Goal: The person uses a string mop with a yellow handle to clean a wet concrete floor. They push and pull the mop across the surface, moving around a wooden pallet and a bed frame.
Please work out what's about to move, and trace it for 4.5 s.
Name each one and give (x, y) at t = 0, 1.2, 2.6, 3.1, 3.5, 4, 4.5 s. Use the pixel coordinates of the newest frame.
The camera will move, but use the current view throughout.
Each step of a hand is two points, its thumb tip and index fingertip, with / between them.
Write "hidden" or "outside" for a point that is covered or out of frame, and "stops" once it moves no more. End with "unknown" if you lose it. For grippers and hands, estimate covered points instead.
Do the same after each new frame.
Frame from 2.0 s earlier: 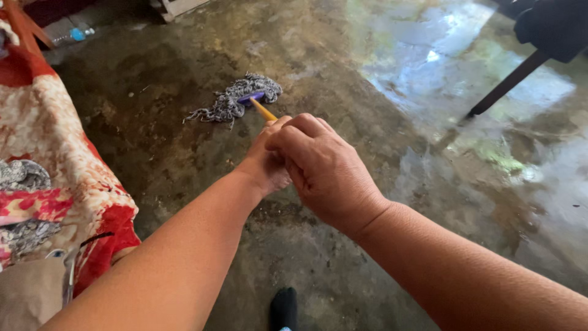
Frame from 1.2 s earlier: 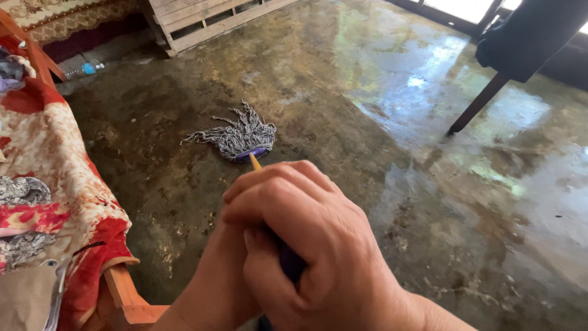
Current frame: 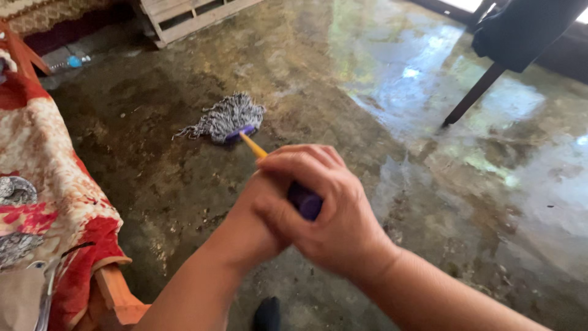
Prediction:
string mop with yellow handle: (252, 145) (226, 123) (221, 116) (223, 158) (265, 189) (256, 146) (251, 147)
left hand: (327, 206)/(330, 172) (295, 159)/(296, 139) (291, 153)/(299, 129) (320, 177)/(332, 155) (407, 244)/(400, 205) (318, 204)/(325, 176) (326, 187)/(329, 161)
right hand: (258, 205)/(263, 163) (241, 147)/(236, 130) (246, 137)/(238, 119) (259, 188)/(247, 167) (337, 222)/(313, 198) (284, 202)/(273, 176) (280, 187)/(272, 164)

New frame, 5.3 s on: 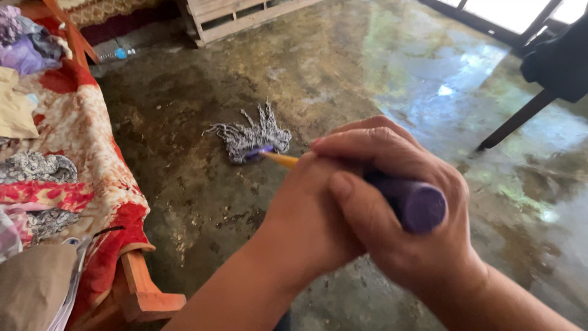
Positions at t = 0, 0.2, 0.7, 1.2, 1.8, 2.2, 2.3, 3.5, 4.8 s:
string mop with yellow handle: (279, 159) (279, 138) (288, 136) (344, 244) (322, 241) hidden hidden hidden outside
left hand: (398, 201)/(396, 169) (364, 186)/(359, 166) (352, 200)/(352, 171) (515, 325)/(493, 282) (447, 283)/(433, 259) unknown
right hand: (339, 179)/(327, 147) (326, 166)/(317, 140) (326, 193)/(327, 163) (467, 307)/(440, 237) (422, 309)/(414, 273) unknown

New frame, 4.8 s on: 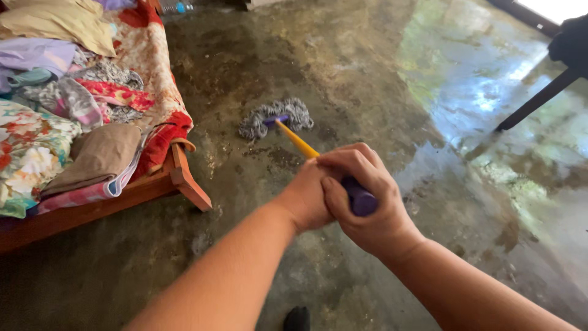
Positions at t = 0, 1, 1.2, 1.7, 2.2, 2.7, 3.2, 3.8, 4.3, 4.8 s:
string mop with yellow handle: (296, 140) (363, 278) outside (484, 253) (326, 112) (259, 59) (273, 40) (284, 17) (281, 11) (271, 34)
left hand: (363, 190)/(363, 173) outside/(463, 309) outside outside (403, 158)/(402, 147) (344, 100)/(342, 96) (330, 78)/(331, 72) (331, 49)/(333, 52) (336, 42)/(339, 31) (321, 81)/(324, 73)
right hand: (328, 183)/(324, 162) outside outside outside/(573, 289) (380, 145)/(372, 125) (310, 62)/(306, 47) (307, 61)/(304, 48) (309, 25)/(307, 12) (304, 23)/(297, 11) (295, 56)/(292, 41)

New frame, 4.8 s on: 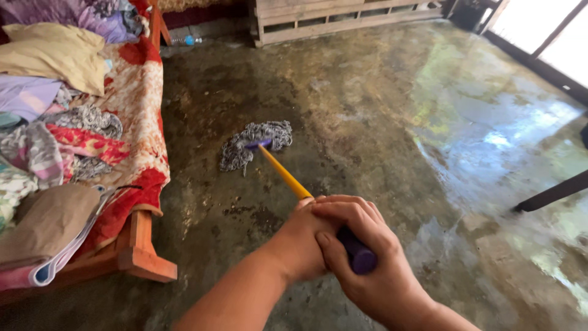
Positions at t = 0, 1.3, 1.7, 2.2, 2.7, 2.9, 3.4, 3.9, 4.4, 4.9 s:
string mop with yellow handle: (282, 171) (224, 278) outside outside hidden hidden hidden hidden outside outside
left hand: (358, 246)/(363, 228) outside/(369, 329) outside outside unknown
right hand: (321, 237)/(317, 209) outside unknown

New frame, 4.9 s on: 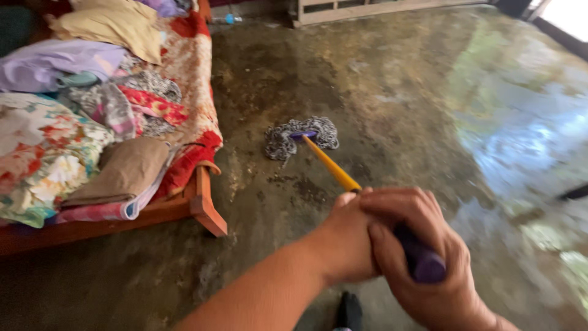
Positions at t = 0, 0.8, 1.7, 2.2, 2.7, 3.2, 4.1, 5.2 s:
string mop with yellow handle: (329, 165) (311, 44) (260, 9) (271, 3) (268, 10) (280, 15) (278, 7) (276, 15)
left hand: (404, 251)/(416, 229) (365, 74)/(373, 67) (301, 34)/(306, 25) (308, 29)/(313, 26) (303, 40)/(308, 30) (313, 56)/(319, 50) (316, 44)/(321, 32) (331, 41)/(343, 36)
right hand: (379, 230)/(372, 206) (336, 42)/(331, 33) (274, 8)/outside (285, 14)/(282, 4) (277, 14)/(275, 5) (286, 27)/(286, 15) (291, 26)/(287, 11) (292, 14)/(292, 2)

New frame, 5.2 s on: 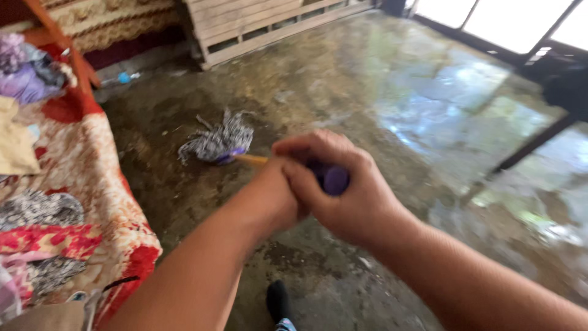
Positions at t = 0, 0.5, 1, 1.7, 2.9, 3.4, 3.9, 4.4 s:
string mop with yellow handle: (250, 159) outside (455, 274) outside hidden hidden hidden outside
left hand: (333, 163)/(347, 152) outside outside/(479, 302) outside outside unknown
right hand: (287, 169)/(280, 148) outside outside/(494, 323) unknown

